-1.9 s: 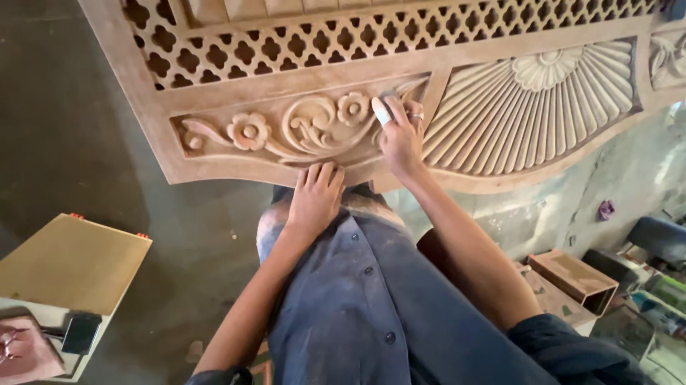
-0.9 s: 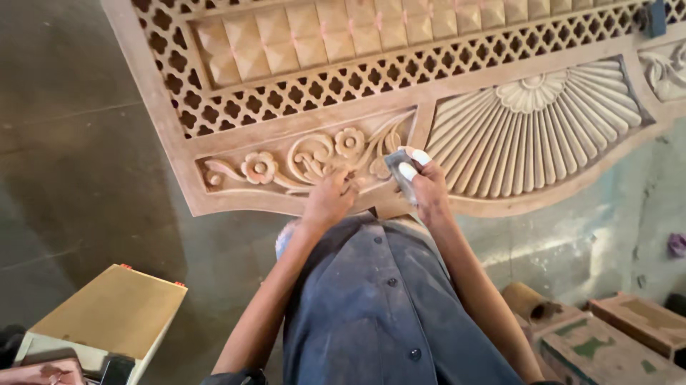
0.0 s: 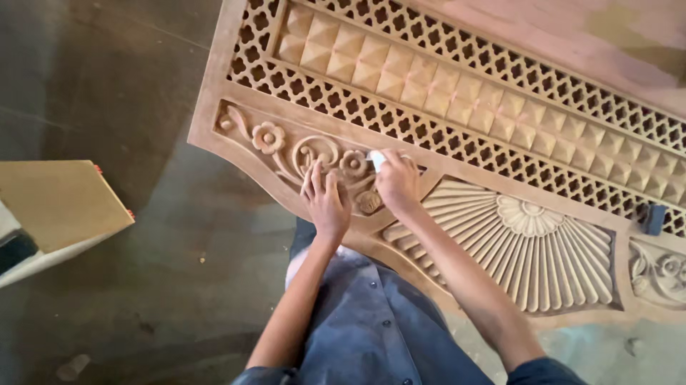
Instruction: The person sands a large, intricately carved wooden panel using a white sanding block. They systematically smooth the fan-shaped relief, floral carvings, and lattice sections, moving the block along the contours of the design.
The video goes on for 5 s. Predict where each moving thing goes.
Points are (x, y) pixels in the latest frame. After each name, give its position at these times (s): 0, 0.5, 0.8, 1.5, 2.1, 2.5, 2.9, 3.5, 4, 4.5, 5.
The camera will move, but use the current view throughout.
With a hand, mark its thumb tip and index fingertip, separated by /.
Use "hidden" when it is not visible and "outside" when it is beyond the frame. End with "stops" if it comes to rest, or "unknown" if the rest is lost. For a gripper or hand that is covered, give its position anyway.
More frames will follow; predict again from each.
small grey piece of sandpaper: hidden hidden hidden hidden (365, 174) (388, 167) (410, 168) (387, 172) (383, 187) (384, 184) (385, 189)
left hand: (343, 186)/(335, 170) (337, 176)/(325, 167) (336, 173)/(324, 162) (335, 171)/(324, 158) (355, 193)/(360, 172) (382, 187)/(389, 164) (407, 184)/(419, 163) (382, 185)/(388, 163) (378, 200)/(383, 178) (388, 197)/(395, 172) (393, 202)/(396, 180)
right hand: (384, 171)/(377, 162) (385, 174)/(379, 157) (366, 165)/(362, 149) (397, 176)/(392, 162) (417, 196)/(422, 187) (455, 202)/(466, 188) (458, 199)/(469, 187) stops

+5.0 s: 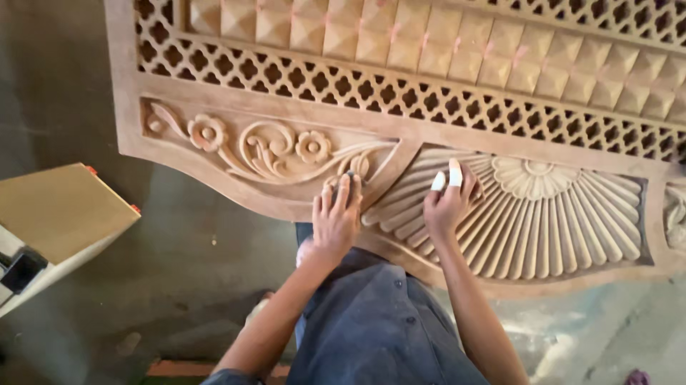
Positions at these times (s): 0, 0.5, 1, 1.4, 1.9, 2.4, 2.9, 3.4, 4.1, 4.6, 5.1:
small grey piece of sandpaper: (345, 184) (347, 173) (341, 168) (329, 175) (323, 207) (330, 180) (313, 190) hidden hidden hidden (313, 162)
left hand: (357, 197)/(356, 171) (364, 186)/(360, 159) (353, 183)/(353, 156) (342, 186)/(344, 162) (328, 209)/(319, 189) (344, 195)/(335, 174) (335, 193)/(316, 174) (359, 172)/(320, 165) (359, 199)/(333, 185) (357, 203)/(346, 180) (341, 190)/(327, 159)
right hand: (440, 178)/(455, 158) (437, 177)/(452, 161) (436, 176)/(449, 161) (435, 174)/(449, 159) (436, 174)/(448, 160) (434, 172)/(450, 156) (428, 171)/(439, 151) (420, 170)/(431, 145) (315, 173)/(305, 123) (363, 136)/(376, 89) (402, 165)/(416, 143)

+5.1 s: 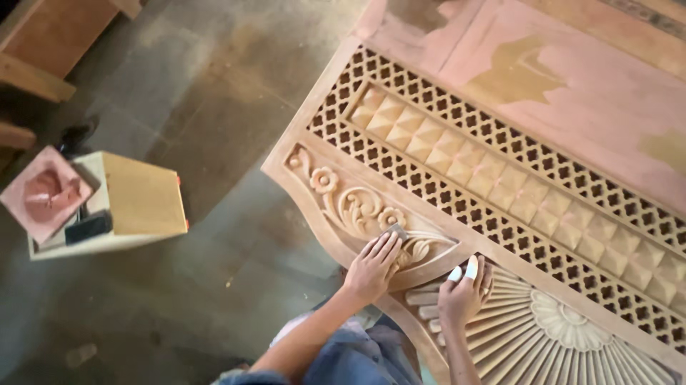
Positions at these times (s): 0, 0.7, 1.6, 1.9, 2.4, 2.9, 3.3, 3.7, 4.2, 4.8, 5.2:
small grey piece of sandpaper: (396, 233) (406, 220) (448, 230) (438, 230) (422, 230) hidden hidden hidden hidden (458, 246) (466, 243)
left hand: (407, 263)/(407, 236) (389, 250)/(400, 228) (392, 267)/(391, 271) (378, 250)/(379, 257) (386, 244)/(382, 250) (389, 238)/(388, 244) (394, 230)/(390, 235) (396, 224)/(392, 228) (392, 229)/(389, 231) (391, 230)/(387, 234) (392, 234)/(384, 236)
right hand: (458, 268)/(474, 256) (451, 259)/(463, 253) (447, 253)/(446, 231) (415, 266)/(409, 248) (418, 257)/(425, 237) (417, 262)/(424, 245) (416, 266)/(415, 265) (443, 255)/(448, 256) (428, 257)/(435, 255) (433, 254)/(442, 253) (442, 251)/(442, 252)

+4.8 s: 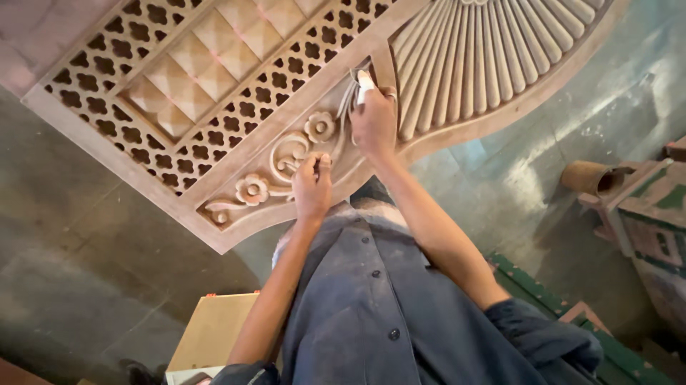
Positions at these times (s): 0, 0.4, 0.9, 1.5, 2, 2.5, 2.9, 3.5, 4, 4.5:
small grey piece of sandpaper: (359, 78) (358, 68) (365, 69) hidden hidden (361, 80) (351, 93) hidden hidden (374, 101)
left hand: (325, 158)/(326, 162) (329, 160)/(328, 166) (323, 160)/(323, 167) (323, 164)/(322, 172) (317, 160)/(317, 168) (308, 161)/(309, 170) (301, 159)/(304, 168) (297, 160)/(301, 166) (301, 155)/(303, 166) (317, 159)/(316, 164)
right hand: (360, 111)/(361, 99) (359, 100)/(359, 98) (357, 94)/(360, 92) (372, 106)/(372, 100) (353, 133)/(345, 116) (362, 101)/(356, 95) (357, 104)/(352, 108) (356, 103)/(357, 110) (354, 146)/(343, 131) (384, 112)/(383, 97)

